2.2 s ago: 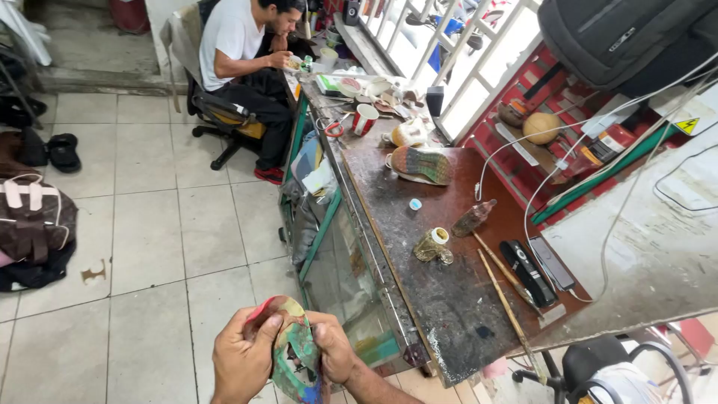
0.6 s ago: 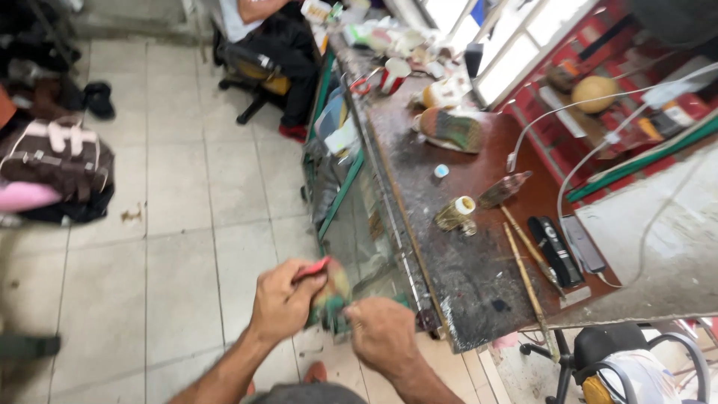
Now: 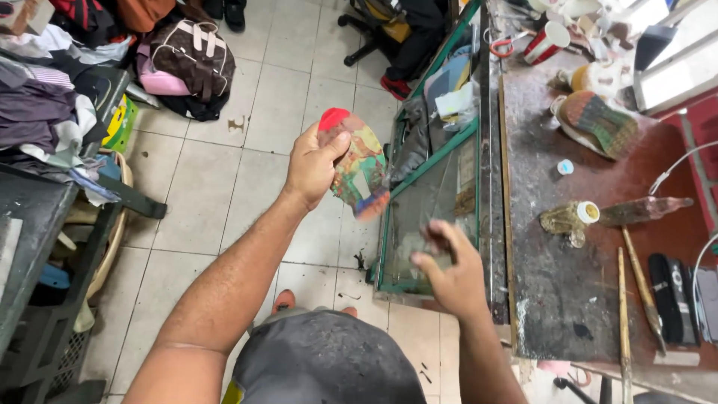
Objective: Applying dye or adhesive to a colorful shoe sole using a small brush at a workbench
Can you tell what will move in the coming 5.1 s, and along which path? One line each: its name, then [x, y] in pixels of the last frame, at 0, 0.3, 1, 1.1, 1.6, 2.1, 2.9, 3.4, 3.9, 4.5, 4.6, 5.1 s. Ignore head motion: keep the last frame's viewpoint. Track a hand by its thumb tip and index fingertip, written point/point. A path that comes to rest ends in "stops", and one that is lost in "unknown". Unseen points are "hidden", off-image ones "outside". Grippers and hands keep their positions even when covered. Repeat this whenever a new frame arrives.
multicolored shoe sole with red toe: [358, 166] [367, 203] [359, 183] [365, 188] [377, 205] [381, 209] [372, 218] [359, 221] [341, 200] [384, 254] [398, 260] [463, 315]
left hand: [358, 133]/[357, 126] [382, 176]/[379, 170] [355, 162]/[350, 162] [368, 163]/[363, 165] [373, 170]/[370, 170] [378, 172]/[376, 173] [373, 183]/[369, 182] [364, 187]/[362, 187] [338, 163]/[338, 164] [381, 208]/[400, 212] [376, 201]/[396, 205] [464, 288]/[463, 287]
right hand: [408, 254]/[427, 226] [385, 191]/[393, 216] [434, 219]/[427, 240] [423, 202]/[406, 219] [381, 223]/[380, 215] [384, 233]/[382, 221] [384, 212]/[377, 237] [367, 221]/[365, 234] [350, 269]/[356, 228] [398, 258]/[413, 243] [412, 266]/[426, 252] [468, 331]/[500, 290]

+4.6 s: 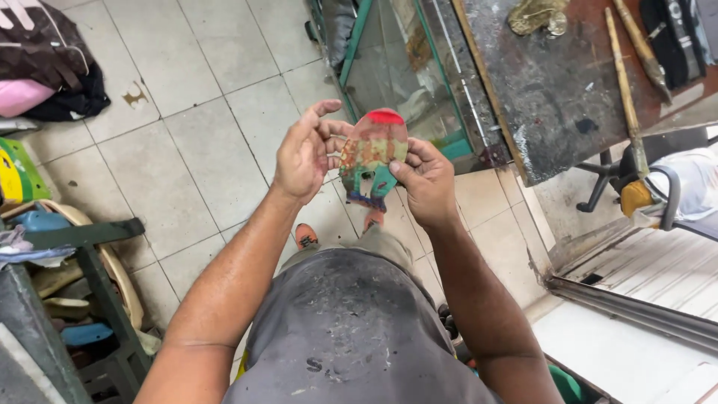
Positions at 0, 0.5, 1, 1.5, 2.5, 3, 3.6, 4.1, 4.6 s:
multicolored shoe sole with red toe: [371, 164] [462, 187] [550, 182] [538, 131] [537, 97] [531, 101] [522, 99] stops
left hand: [311, 115]/[337, 105] [453, 157]/[451, 156] [551, 165]/[551, 151] [576, 92]/[558, 93] [508, 75]/[485, 52] [551, 138]/[543, 105] [558, 155]/[536, 98] stops
right hand: [389, 162]/[396, 139] [473, 202]/[491, 140] [576, 194]/[599, 160] [598, 208]/[603, 190] [544, 200]/[553, 164] [583, 183]/[601, 138] [554, 113]/[572, 75] [588, 130]/[575, 97] [568, 164]/[564, 120]

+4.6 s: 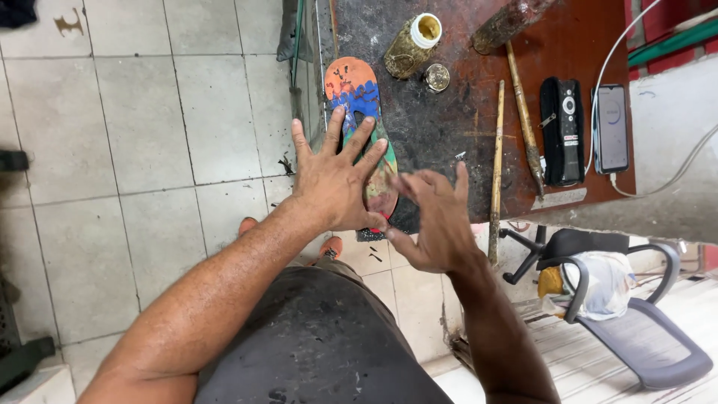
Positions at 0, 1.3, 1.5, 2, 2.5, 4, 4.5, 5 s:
multicolored shoe sole with red toe: [363, 144] [361, 143] [360, 145] [362, 145] [366, 142] [364, 145] [353, 145] [388, 142]
left hand: [387, 223]/[379, 144] [379, 247]/[380, 147] [377, 251]/[379, 148] [373, 260]/[380, 146] [376, 205]/[384, 150] [348, 107]/[344, 60] [350, 157]/[336, 138] [392, 189]/[392, 166]
right hand: [387, 231]/[402, 181] [377, 262]/[394, 222] [354, 262]/[368, 217] [387, 232]/[399, 223] [376, 225]/[389, 209] [379, 225]/[387, 204] [360, 214]/[387, 204] [412, 202]/[421, 192]

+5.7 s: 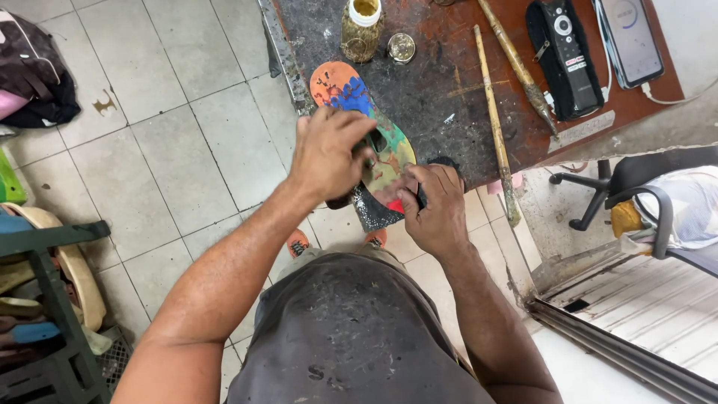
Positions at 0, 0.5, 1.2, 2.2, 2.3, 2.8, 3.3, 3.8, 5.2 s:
left hand: [370, 154]/[375, 127] [377, 137]/[369, 103] [379, 130]/[381, 118] [366, 117]/[363, 104] [389, 152]/[374, 102] [386, 163]/[375, 121] [359, 106]/[360, 95] [380, 168]/[372, 96] [340, 129]/[339, 122]
right hand: [400, 190]/[408, 170] [400, 189]/[407, 171] [399, 190]/[442, 153] [400, 192]/[424, 160] [401, 192]/[423, 161] [400, 192]/[419, 165] [401, 191]/[415, 164] [400, 191]/[414, 166] [396, 190]/[398, 175]

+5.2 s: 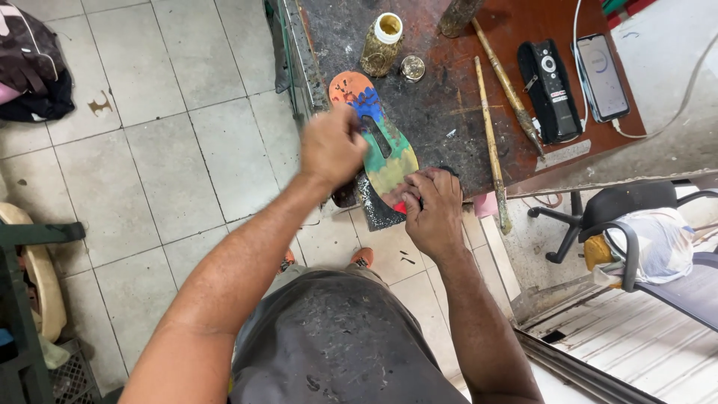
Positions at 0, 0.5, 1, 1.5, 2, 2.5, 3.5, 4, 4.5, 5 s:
multicolored shoe sole with red toe: [377, 141] [376, 141] [376, 141] [376, 141] [375, 138] [381, 168] [377, 169] [377, 169] [376, 175] [371, 164]
left hand: [355, 133]/[355, 126] [311, 203]/[279, 164] [303, 289]/[300, 219] [221, 200]/[209, 178] [408, 228]/[411, 207] [399, 238]/[402, 236] [370, 292]/[372, 287] [225, 204]/[227, 202] [266, 198]/[255, 163] [353, 162]/[318, 108]
right hand: [403, 192]/[406, 178] [431, 180]/[449, 173] [296, 298]/[308, 280] [437, 266]/[431, 257] [483, 219]/[474, 204] [482, 183]/[477, 179] [388, 296]/[377, 233] [380, 184]/[381, 152] [363, 179]/[358, 143] [364, 153]/[352, 103]

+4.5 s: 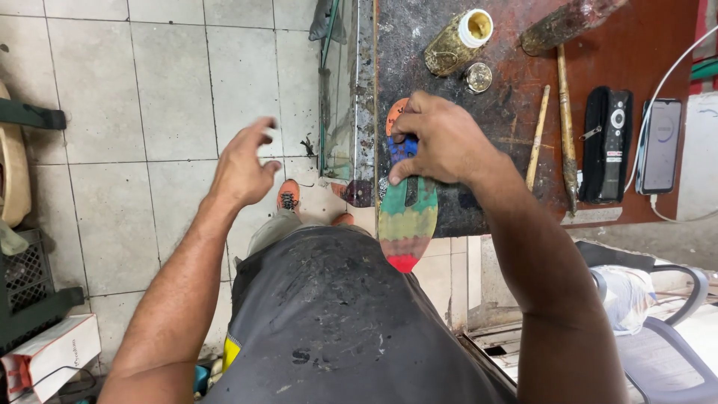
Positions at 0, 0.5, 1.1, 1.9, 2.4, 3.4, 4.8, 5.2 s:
left hand: [279, 167]/[277, 125] [394, 172]/[375, 101] [407, 201]/[400, 94] [404, 205]/[392, 88] [395, 207]/[388, 88] stops
right hand: [392, 185]/[399, 144] [409, 166]/[411, 102] [438, 137]/[461, 101] [384, 197]/[396, 149] [402, 122]/[450, 108] [399, 115]/[437, 112] [382, 174]/[414, 150] [422, 109]/[459, 107]

